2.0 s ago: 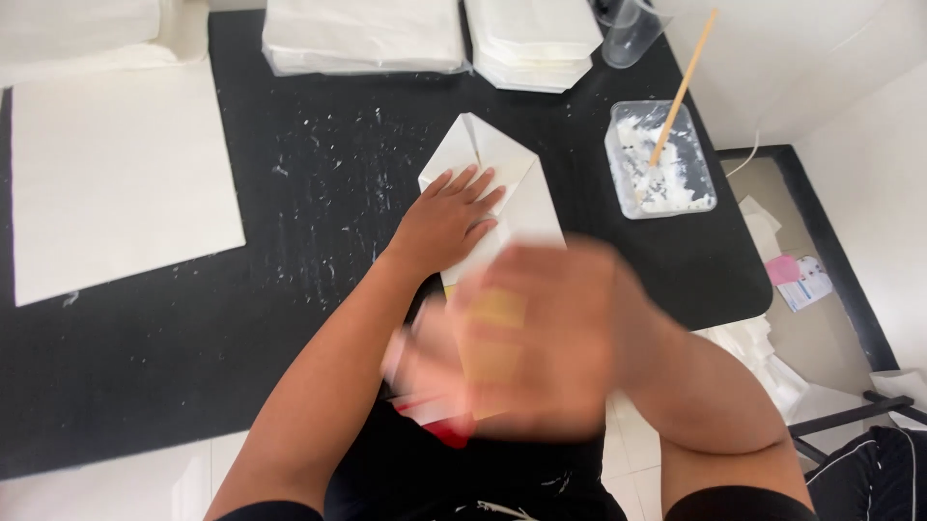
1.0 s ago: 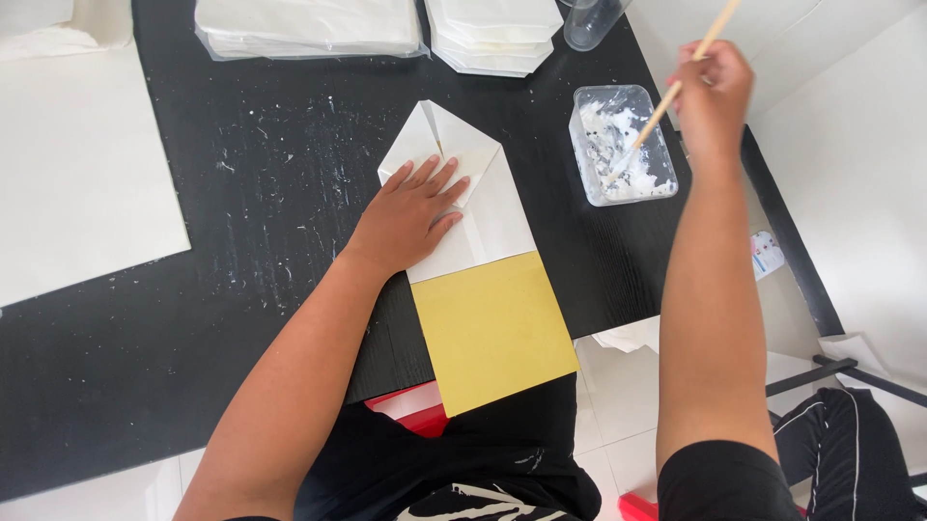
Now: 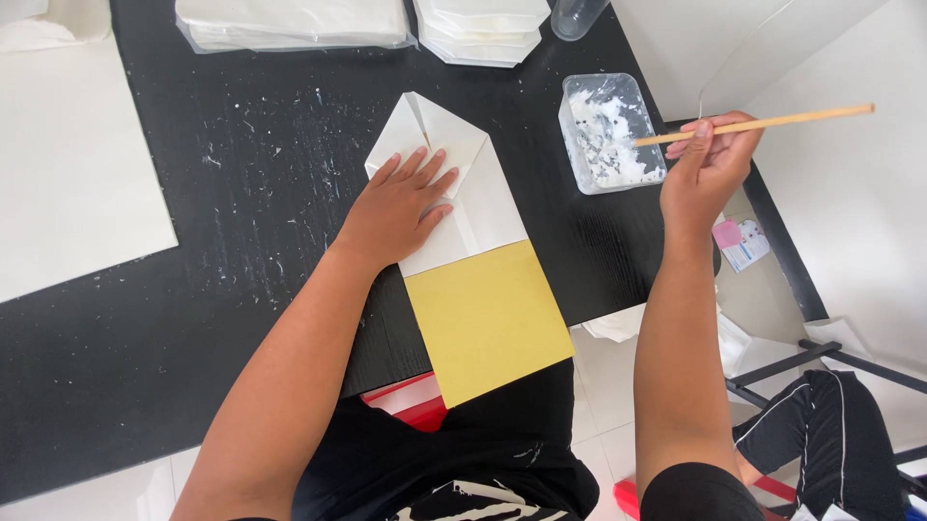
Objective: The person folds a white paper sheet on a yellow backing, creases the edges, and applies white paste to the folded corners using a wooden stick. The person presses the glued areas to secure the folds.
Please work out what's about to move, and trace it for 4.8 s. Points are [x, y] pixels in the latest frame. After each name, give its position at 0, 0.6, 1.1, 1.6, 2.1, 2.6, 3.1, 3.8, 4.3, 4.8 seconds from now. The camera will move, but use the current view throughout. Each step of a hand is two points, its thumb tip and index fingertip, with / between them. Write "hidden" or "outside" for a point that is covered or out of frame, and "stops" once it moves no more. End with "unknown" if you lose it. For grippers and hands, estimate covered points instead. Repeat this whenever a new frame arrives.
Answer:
folded white paper with yellow backing: [462, 246] [462, 246] [462, 246] [454, 247] [457, 270] [462, 273] [454, 248] [455, 250] [461, 280] [455, 291]
wooden stick: [750, 126] [756, 147] [688, 85] [616, 71] [622, 66] stops
left hand: [446, 207]/[456, 170] [446, 206]/[456, 170] [446, 207]/[456, 170] [443, 209]/[461, 187] [451, 239]/[460, 223] [456, 249]/[462, 219] [402, 196]/[414, 157] [450, 224]/[431, 149] [439, 205]/[438, 195] [441, 209]/[439, 177]
right hand: [710, 120]/[708, 128] [721, 138]/[715, 144] [669, 79]/[665, 88] [611, 26]/outside [443, 147]/[413, 124] [455, 127]/[437, 85] [456, 196]/[436, 171] [434, 203]/[430, 202] [442, 184]/[440, 186] [446, 171]/[442, 170]

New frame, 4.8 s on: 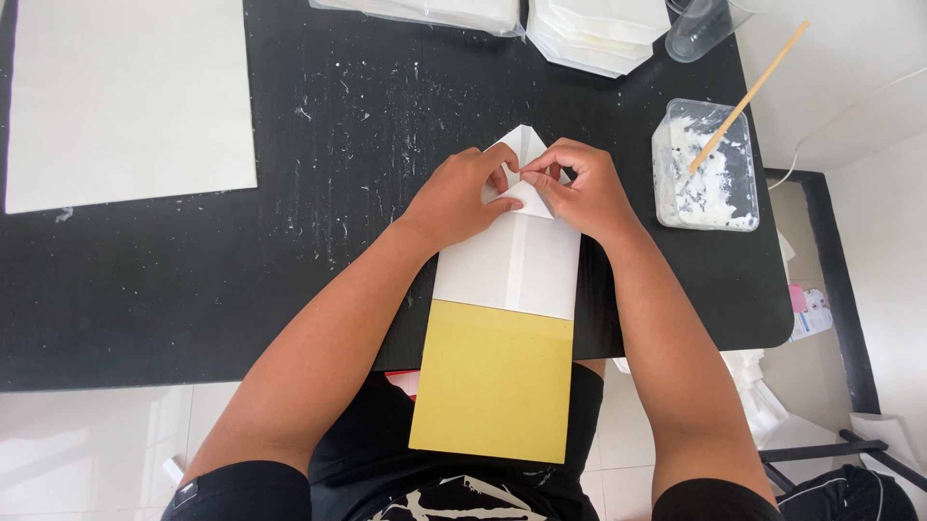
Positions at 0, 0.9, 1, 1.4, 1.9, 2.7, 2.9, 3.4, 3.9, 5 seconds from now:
folded white paper with yellow backing: [505, 292] [506, 292] [506, 292] [501, 292] [507, 274] [519, 273] [519, 273] [520, 290] [524, 279] [529, 315]
left hand: [513, 207]/[518, 175] [510, 217]/[513, 193] [511, 218]/[512, 194] [512, 213]/[514, 191] [524, 190]/[526, 170] [517, 183]/[511, 127] [513, 179]/[510, 127] [517, 187]/[501, 145] [515, 175]/[496, 134] [514, 178]/[491, 180]
right hand: [526, 170]/[523, 169] [556, 165]/[561, 156] [552, 169]/[562, 166] [562, 157]/[566, 174] [535, 168]/[565, 128] [541, 158]/[569, 123] [539, 158]/[568, 122] [522, 180]/[547, 129] [527, 181]/[547, 130] [503, 229]/[504, 162]

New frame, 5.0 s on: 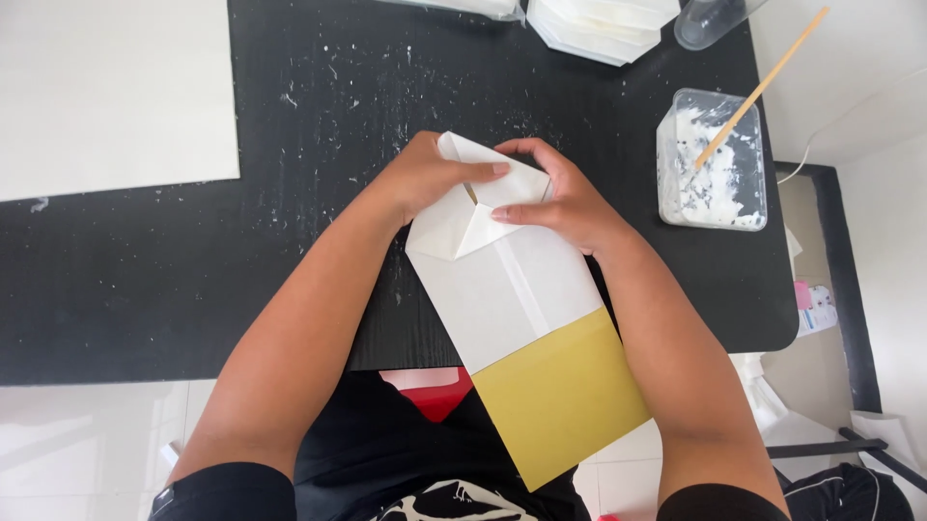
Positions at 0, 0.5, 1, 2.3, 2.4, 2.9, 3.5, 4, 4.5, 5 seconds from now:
folded white paper with yellow backing: [521, 316] [525, 316] [522, 319] [529, 304] [528, 309] [524, 313] [525, 314] [530, 293] [522, 300] [517, 310]
left hand: [507, 171]/[484, 173] [493, 170]/[484, 168] [494, 161]/[495, 159] [504, 165]/[494, 155] [509, 173]/[493, 163] [501, 166]/[488, 161] [501, 164]/[505, 149] [480, 146]/[484, 127] [497, 155]/[496, 126] [501, 160]/[506, 137]
right hand: [495, 225]/[498, 154] [495, 220]/[496, 156] [492, 223]/[493, 160] [510, 205]/[515, 141] [507, 209]/[512, 147] [494, 206]/[504, 168] [485, 208]/[494, 186] [511, 179]/[528, 166] [505, 185]/[517, 168] [489, 200]/[498, 183]

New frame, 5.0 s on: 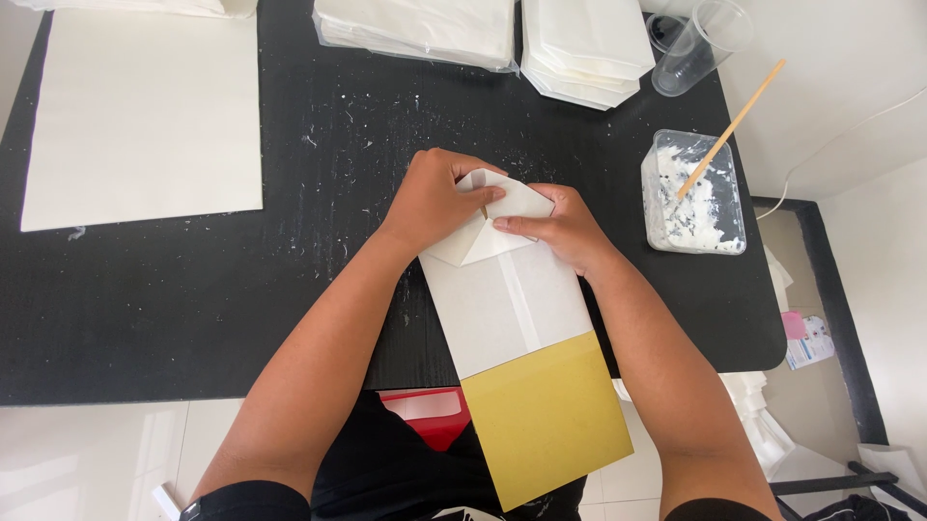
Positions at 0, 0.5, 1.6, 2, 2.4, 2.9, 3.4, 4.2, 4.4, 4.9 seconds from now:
folded white paper with yellow backing: [519, 329] [516, 328] [517, 314] [517, 313] [514, 312] [512, 316] [513, 312] stops
left hand: [500, 191]/[505, 172] [495, 202]/[510, 193] [527, 206]/[533, 182] [516, 187]/[525, 181] [510, 187]/[485, 152] [513, 182]/[517, 172] [527, 208]/[525, 188] [510, 199]/[497, 146] [508, 197]/[505, 148] [463, 150]/[490, 140]
right hand: [491, 227]/[499, 213] [493, 222]/[501, 208] [512, 202]/[524, 191] [511, 201]/[524, 190] [510, 200]/[522, 188] [505, 208]/[517, 192] [513, 200]/[524, 186] [514, 193]/[527, 183] [516, 192]/[533, 181] [518, 191]/[537, 179]

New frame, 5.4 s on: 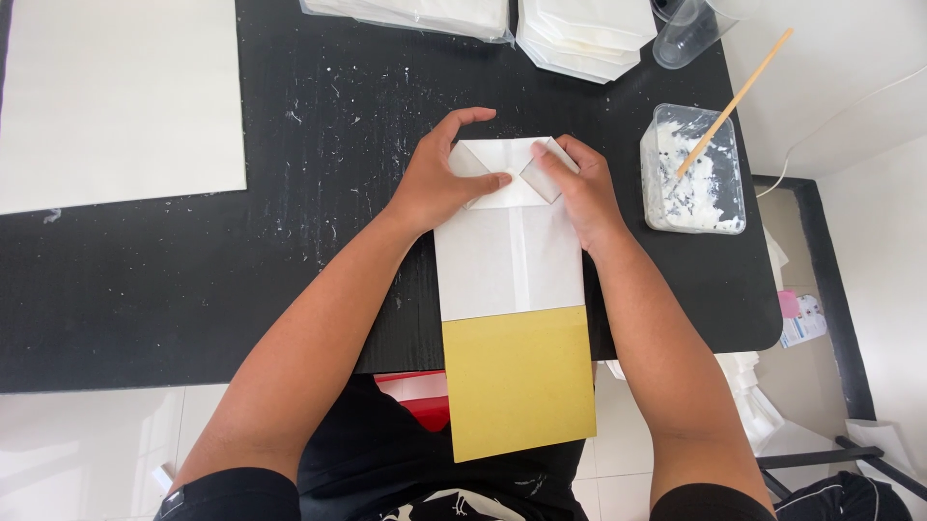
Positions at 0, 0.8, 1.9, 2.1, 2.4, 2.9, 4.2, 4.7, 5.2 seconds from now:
folded white paper with yellow backing: [511, 292] [512, 291] [490, 283] [490, 283] [492, 281] [489, 282] [492, 285] [496, 273] [497, 279]
left hand: [506, 182]/[491, 114] [506, 179]/[499, 141] [460, 112]/[476, 125] [473, 125]/[480, 125] [506, 158]/[488, 130] [494, 142]/[482, 133] [482, 139]/[484, 132] [513, 212]/[496, 116] [499, 236]/[492, 149]
right hand: [532, 149]/[537, 161] [517, 171]/[536, 163] [507, 159]/[526, 156] [508, 160]/[527, 157] [512, 158]/[530, 157] [510, 158]/[529, 157] [509, 160]/[531, 163] [567, 125]/[558, 154] [741, 73]/[756, 69]

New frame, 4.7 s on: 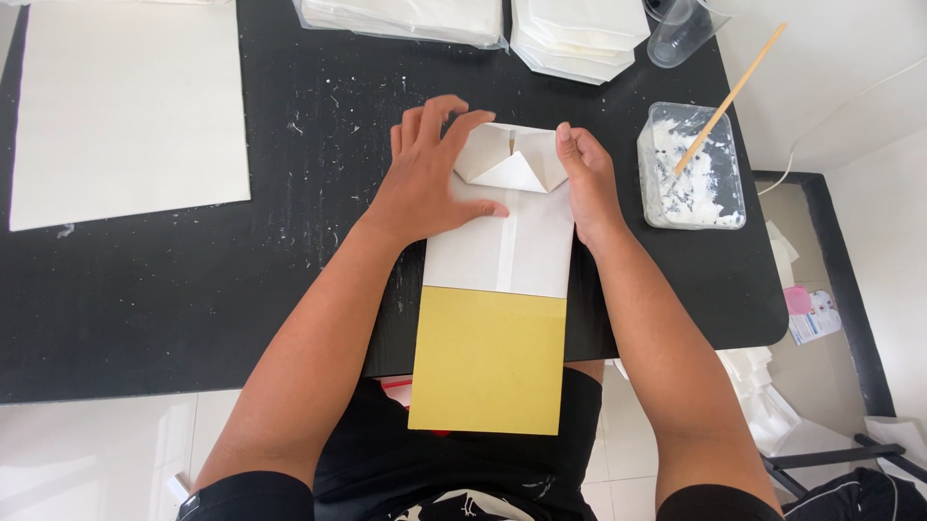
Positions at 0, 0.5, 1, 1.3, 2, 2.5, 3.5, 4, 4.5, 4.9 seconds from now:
wooden stick: [730, 98] [732, 102] [754, 103] [831, 107] [819, 114] [830, 115] [894, 126] [872, 129] [811, 120] [841, 123]
left hand: [511, 214]/[490, 120] [498, 238]/[489, 153] [501, 236]/[492, 155] stops
right hand: [561, 127]/[554, 156] [731, 70]/[746, 65] [756, 93]/[754, 90] [809, 108]/[817, 117] [791, 122]/[798, 119] [806, 127]/[808, 115] [848, 138]/[861, 116] [822, 140]/[830, 124] [776, 132]/[774, 123] [797, 138]/[801, 125]

